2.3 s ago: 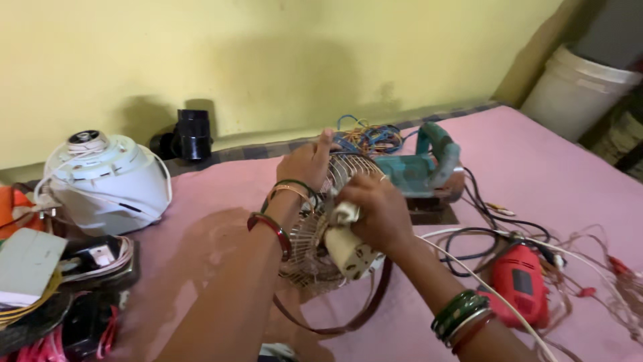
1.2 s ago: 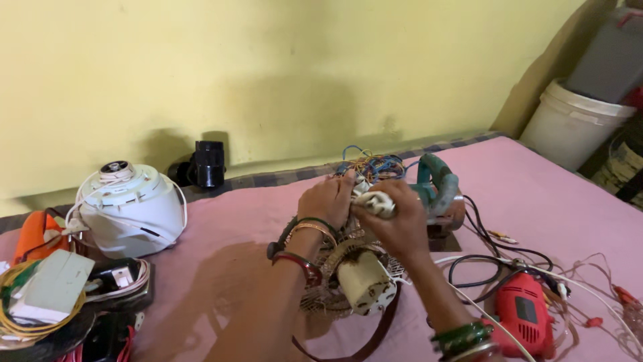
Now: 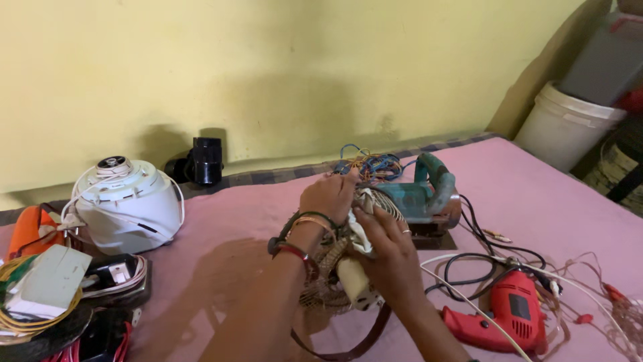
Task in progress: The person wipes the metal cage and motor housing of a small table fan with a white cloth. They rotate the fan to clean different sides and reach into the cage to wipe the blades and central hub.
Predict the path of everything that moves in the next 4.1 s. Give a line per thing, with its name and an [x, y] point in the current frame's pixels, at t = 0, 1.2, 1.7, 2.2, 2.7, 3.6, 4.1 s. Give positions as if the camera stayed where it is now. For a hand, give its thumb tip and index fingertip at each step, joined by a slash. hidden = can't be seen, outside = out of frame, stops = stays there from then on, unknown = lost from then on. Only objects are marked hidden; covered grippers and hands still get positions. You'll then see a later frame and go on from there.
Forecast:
small table fan with wire cage: [347, 259] [351, 255] [352, 245] [354, 246] [357, 250] [356, 249] [361, 252]
white cloth: [361, 227] [348, 227] [349, 221] [357, 224] [353, 241] [365, 226] [375, 208]
left hand: [354, 171]/[345, 193] [342, 187]/[348, 180] [349, 179]/[352, 170] [358, 180]/[357, 171] [357, 184]/[360, 177] stops
right hand: [355, 257]/[359, 213] [354, 236]/[344, 214] [340, 230]/[343, 213] [348, 235]/[350, 214] [355, 257]/[350, 241] [366, 238]/[359, 214] [378, 221]/[371, 199]

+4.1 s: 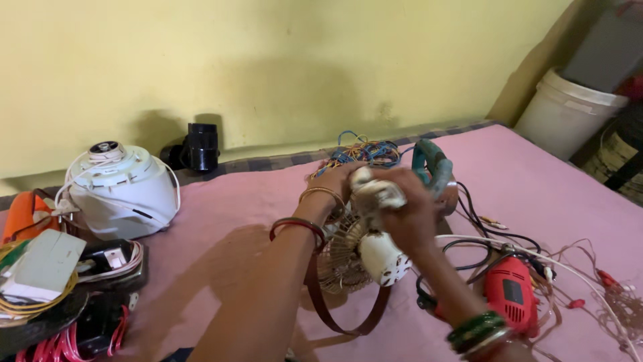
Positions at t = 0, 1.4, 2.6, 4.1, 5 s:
small table fan with wire cage: [360, 239] [366, 240] [345, 244] [336, 243] [339, 243]
white cloth: [375, 195] [381, 196] [377, 180] [354, 221] [358, 210]
left hand: [359, 175]/[364, 166] [358, 174]/[360, 168] [347, 171]/[347, 169] [344, 166]/[343, 168] [346, 172]/[351, 167]
right hand: [378, 208]/[370, 186] [382, 207]/[386, 166] [378, 187]/[383, 164] [357, 240]/[354, 219] [354, 230]/[351, 217]

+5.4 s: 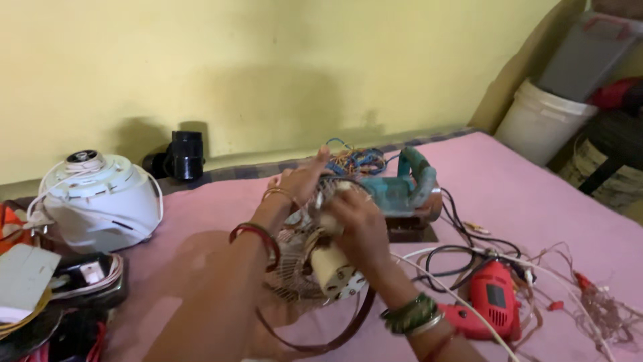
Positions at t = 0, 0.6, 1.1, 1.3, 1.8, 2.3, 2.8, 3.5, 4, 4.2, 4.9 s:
small table fan with wire cage: [323, 251] [319, 251] [317, 246] [324, 246] [320, 249] [316, 264] [289, 258] [283, 253] [309, 255] [324, 259] [327, 248]
white cloth: [330, 206] [323, 228] [319, 236] [355, 189] [355, 172] [358, 192] [332, 178] [290, 203] [334, 207] [363, 225] [365, 169]
left hand: [327, 155]/[330, 172] [332, 152]/[315, 164] [332, 151]/[323, 164] [331, 152]/[320, 167] [320, 159]/[314, 164] [349, 164]/[335, 184] [288, 175]/[283, 174] [278, 175]/[277, 171] [328, 176]/[328, 175] [348, 186]/[349, 183] [333, 178]/[334, 164]
right hand: [325, 220]/[327, 208] [323, 245]/[319, 227] [316, 246]/[314, 229] [343, 198]/[349, 185] [351, 172]/[358, 162] [350, 201]/[349, 187] [324, 185]/[332, 169] [279, 232]/[272, 219] [321, 234]/[333, 215] [345, 244]/[365, 219] [354, 177]/[365, 164]

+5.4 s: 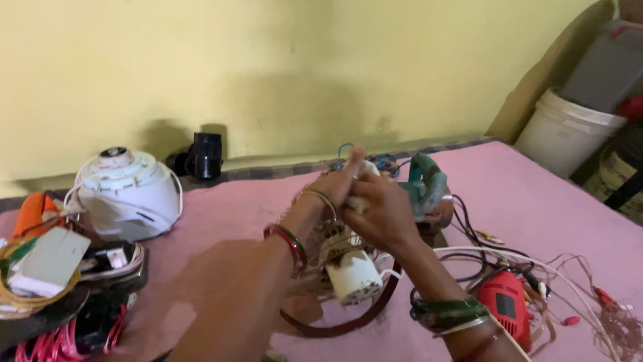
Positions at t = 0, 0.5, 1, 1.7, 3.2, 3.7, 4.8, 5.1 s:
small table fan with wire cage: [344, 253] [341, 252] [332, 249] [343, 246] [356, 239] [358, 238] [320, 254] [311, 254]
white cloth: [362, 186] [389, 212] [367, 208] [381, 234] [388, 213] [377, 230] [341, 186] [358, 196]
left hand: [360, 146]/[372, 179] [365, 168]/[358, 185] [352, 182]/[359, 174] [374, 178]/[376, 178] [373, 189]/[394, 177] [380, 182]/[389, 168] [322, 185]/[324, 173] [299, 186]/[303, 185]
right hand: [350, 208]/[349, 195] [376, 219]/[387, 214] [349, 230]/[347, 209] [373, 229]/[382, 225] [379, 209]/[388, 207] [372, 225]/[386, 227] [335, 200]/[340, 188] [350, 195]/[354, 184]

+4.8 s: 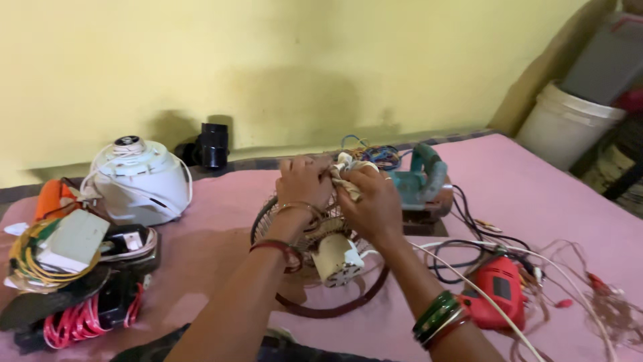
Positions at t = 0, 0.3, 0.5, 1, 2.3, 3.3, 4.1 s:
small table fan with wire cage: [325, 239] [317, 240] [322, 240] [317, 240] [306, 226] [315, 240] [325, 244]
white cloth: [347, 175] [362, 184] [325, 171] [349, 208] [332, 207] [370, 194] [395, 248]
left hand: [327, 174]/[329, 163] [306, 175]/[309, 174] [310, 168]/[314, 165] [328, 170]/[328, 167] [330, 187]/[313, 156] [334, 172]/[326, 169] [366, 179]/[348, 161]
right hand: [341, 187]/[345, 177] [355, 184]/[359, 173] [320, 180]/[322, 168] [339, 225]/[343, 211] [331, 221]/[335, 208] [370, 182]/[375, 182] [389, 244]/[389, 237]

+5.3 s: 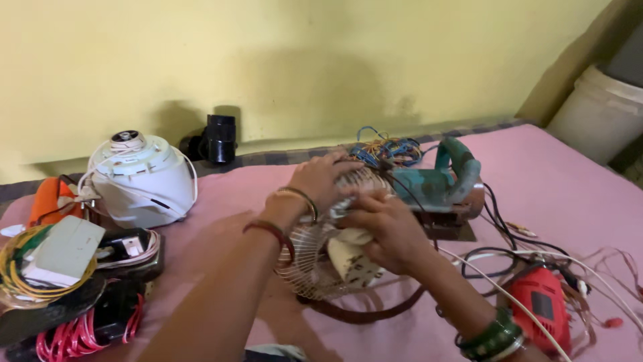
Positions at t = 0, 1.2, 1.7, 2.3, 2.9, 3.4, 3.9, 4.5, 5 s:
small table fan with wire cage: [344, 243] [358, 232] [365, 230] [366, 226] [370, 229] [366, 229] [362, 231] [360, 225] [354, 236]
white cloth: [352, 209] [361, 234] [385, 215] [370, 210] [360, 227] [379, 204] [362, 218] [395, 212] [378, 223]
left hand: [358, 190]/[361, 164] [375, 191]/[371, 165] [371, 190]/[368, 162] [363, 188]/[358, 158] [357, 192]/[357, 158] [361, 196]/[357, 162] [350, 202]/[352, 162] [366, 197]/[343, 165] [364, 202]/[345, 155]
right hand: [359, 237]/[341, 223] [372, 249]/[363, 245] [383, 213]/[377, 204] [362, 237]/[354, 232] [363, 234]/[355, 227] [372, 215]/[365, 206] [363, 215]/[360, 210] [395, 213]/[390, 198] [370, 220]/[366, 207]

